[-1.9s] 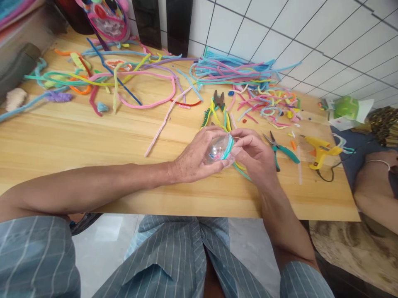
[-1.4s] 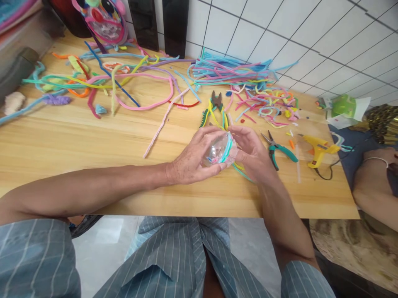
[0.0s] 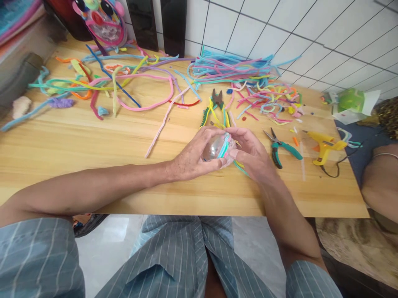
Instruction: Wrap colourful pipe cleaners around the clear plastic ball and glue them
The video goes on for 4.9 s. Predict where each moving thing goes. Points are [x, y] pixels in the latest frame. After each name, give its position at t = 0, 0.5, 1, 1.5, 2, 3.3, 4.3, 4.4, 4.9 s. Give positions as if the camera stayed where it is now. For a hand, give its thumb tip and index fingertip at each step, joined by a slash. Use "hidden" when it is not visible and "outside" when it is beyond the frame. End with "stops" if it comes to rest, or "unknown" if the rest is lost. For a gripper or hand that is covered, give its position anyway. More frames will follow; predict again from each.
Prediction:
clear plastic ball with pipe cleaner wrapping: [219, 148] [219, 149] [220, 149] [219, 144] [218, 144] [219, 140] stops
yellow hot glue gun: [326, 145] [326, 145] [326, 145] [326, 145] [329, 146] [264, 160] stops
left hand: [225, 164]/[230, 136] [226, 165]/[231, 136] [225, 166]/[231, 136] [223, 159]/[223, 129] [223, 161]/[224, 130] [222, 160]/[223, 125] stops
right hand: [227, 151]/[225, 132] [222, 155]/[225, 133] [225, 156]/[225, 131] [343, 150]/[370, 162] [308, 140]/[320, 148] [265, 156]/[249, 153] stops

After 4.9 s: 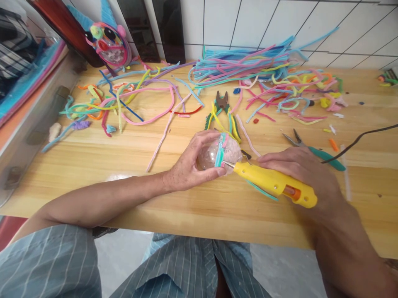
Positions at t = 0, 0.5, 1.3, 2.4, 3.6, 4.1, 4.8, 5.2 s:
yellow hot glue gun: [274, 182] [277, 182] [278, 181] [278, 180] [282, 179] [280, 179] [281, 179] [283, 178]
right hand: [275, 176]/[259, 170] [272, 176]/[257, 171] [275, 173]/[263, 171] [271, 172]/[258, 171] [274, 176]/[264, 170] [268, 175]/[260, 170] [269, 176]/[262, 170] [268, 180]/[264, 171]

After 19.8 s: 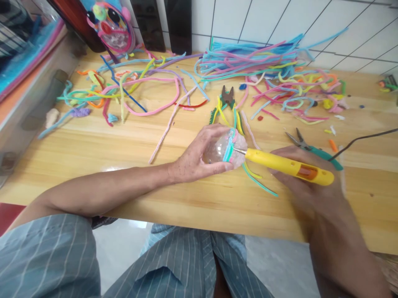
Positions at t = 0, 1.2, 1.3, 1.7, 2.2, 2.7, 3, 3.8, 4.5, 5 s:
yellow hot glue gun: [288, 166] [294, 159] [294, 159] [291, 156] [294, 154] [296, 155] [291, 158] [300, 156] [291, 158] [292, 158]
right hand: [268, 170]/[269, 162] [271, 164]/[274, 166] [270, 164]/[274, 166] [265, 164]/[271, 163] [264, 163]/[272, 160] [267, 161]/[273, 164] [263, 165]/[273, 163] [267, 163]/[273, 161] [263, 166]/[274, 165] [266, 165]/[273, 169]

